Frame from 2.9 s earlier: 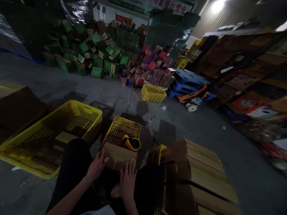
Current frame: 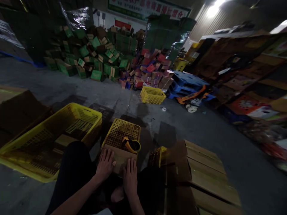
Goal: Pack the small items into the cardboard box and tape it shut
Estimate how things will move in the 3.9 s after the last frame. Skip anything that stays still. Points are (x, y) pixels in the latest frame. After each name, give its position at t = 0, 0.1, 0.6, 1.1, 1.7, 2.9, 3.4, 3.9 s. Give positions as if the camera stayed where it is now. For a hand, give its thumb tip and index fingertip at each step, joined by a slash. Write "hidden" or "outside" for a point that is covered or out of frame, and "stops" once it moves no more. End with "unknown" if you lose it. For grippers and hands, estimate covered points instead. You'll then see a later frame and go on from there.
left hand: (114, 161)/(114, 153) (118, 166)/(122, 158) (116, 172)/(118, 162) (110, 170)/(109, 158) (105, 171)/(111, 161) (105, 164)/(104, 154) (109, 159)/(105, 149) (117, 165)/(121, 156)
right hand: (125, 168)/(129, 159) (126, 170)/(128, 160) (125, 170)/(128, 160) (123, 178)/(128, 169) (110, 173)/(113, 163) (129, 176)/(132, 167) (129, 170)/(129, 164) unknown

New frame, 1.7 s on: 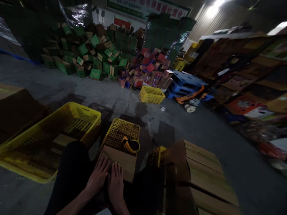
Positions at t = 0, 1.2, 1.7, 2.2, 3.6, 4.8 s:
left hand: (104, 172)/(110, 162) (105, 164)/(103, 154) (108, 159)/(104, 149) (116, 165)/(121, 156) (106, 158)/(105, 149) (105, 155)/(105, 149)
right hand: (109, 173)/(112, 163) (128, 176)/(132, 167) (128, 170)/(128, 164) unknown

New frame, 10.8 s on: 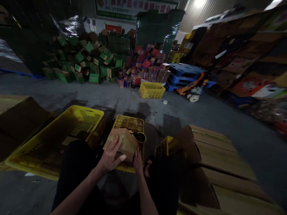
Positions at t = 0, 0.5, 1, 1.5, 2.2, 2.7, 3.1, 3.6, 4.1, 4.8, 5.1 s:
small taped cardboard box: (122, 145) (135, 148) stops
left hand: (124, 155)/(122, 138) (147, 168)/(145, 149) (150, 169)/(147, 151) (145, 158)/(142, 142) (137, 152)/(137, 141) (136, 154)/(137, 143) (142, 154)/(141, 144) (140, 160)/(139, 145) (140, 168)/(140, 145) (129, 164)/(135, 151) (127, 164)/(133, 151)
right hand: (136, 152)/(135, 148) (146, 155)/(145, 146) (147, 152)/(148, 145) (146, 152)/(148, 144) (147, 151)/(147, 144) (146, 151)/(147, 143) (146, 151)/(147, 143) (146, 152)/(147, 143) (144, 163)/(144, 153) (143, 155)/(143, 146) (138, 157)/(139, 147)

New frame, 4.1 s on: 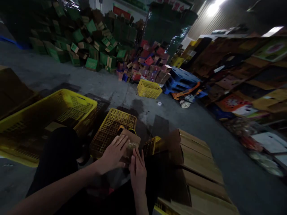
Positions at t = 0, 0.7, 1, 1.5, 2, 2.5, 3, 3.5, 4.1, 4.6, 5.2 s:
small taped cardboard box: (128, 146) (127, 146) (127, 144) (127, 143) (126, 145) (125, 144) (126, 145) (127, 144) (127, 143) (124, 142) (111, 140)
left hand: (127, 163)/(131, 141) (117, 158)/(125, 147) (114, 158)/(123, 146) (113, 161)/(120, 144) (112, 160)/(120, 148) (112, 156)/(121, 146) (122, 156)/(127, 146) (128, 150)/(131, 141) (129, 150)/(132, 138) (125, 146)/(127, 135) (113, 142)/(113, 129)
right hand: (132, 159)/(133, 149) (132, 151)/(133, 143) (127, 152)/(130, 143) (119, 142)/(120, 135) (117, 148)/(116, 139) (123, 153)/(123, 145) (127, 155)/(127, 146) (135, 156)/(135, 148) (136, 147)/(138, 141) (129, 153)/(133, 143) (114, 152)/(117, 142)

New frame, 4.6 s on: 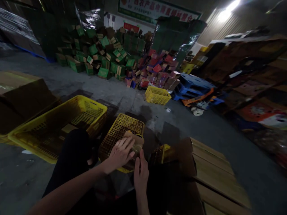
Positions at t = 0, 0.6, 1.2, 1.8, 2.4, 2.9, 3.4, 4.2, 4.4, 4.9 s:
small taped cardboard box: (132, 147) (120, 144) (119, 143) (114, 144) (116, 145) (121, 151) (120, 151) stops
left hand: (133, 151)/(135, 140) (122, 146)/(122, 133) (122, 147)/(119, 132) (102, 138)/(103, 130) (100, 137)/(101, 130) (107, 148)/(108, 139) (116, 155)/(118, 145) (128, 159)/(134, 153) (130, 158)/(135, 152) (131, 159)/(136, 152)
right hand: (137, 159)/(141, 149) (123, 156)/(125, 146) (121, 157)/(123, 147) (127, 154)/(129, 149) (136, 156)/(135, 154) (131, 157)/(134, 154) (127, 158)/(133, 153) (131, 159)/(132, 154) (131, 158)/(132, 154) (135, 153)/(135, 151)

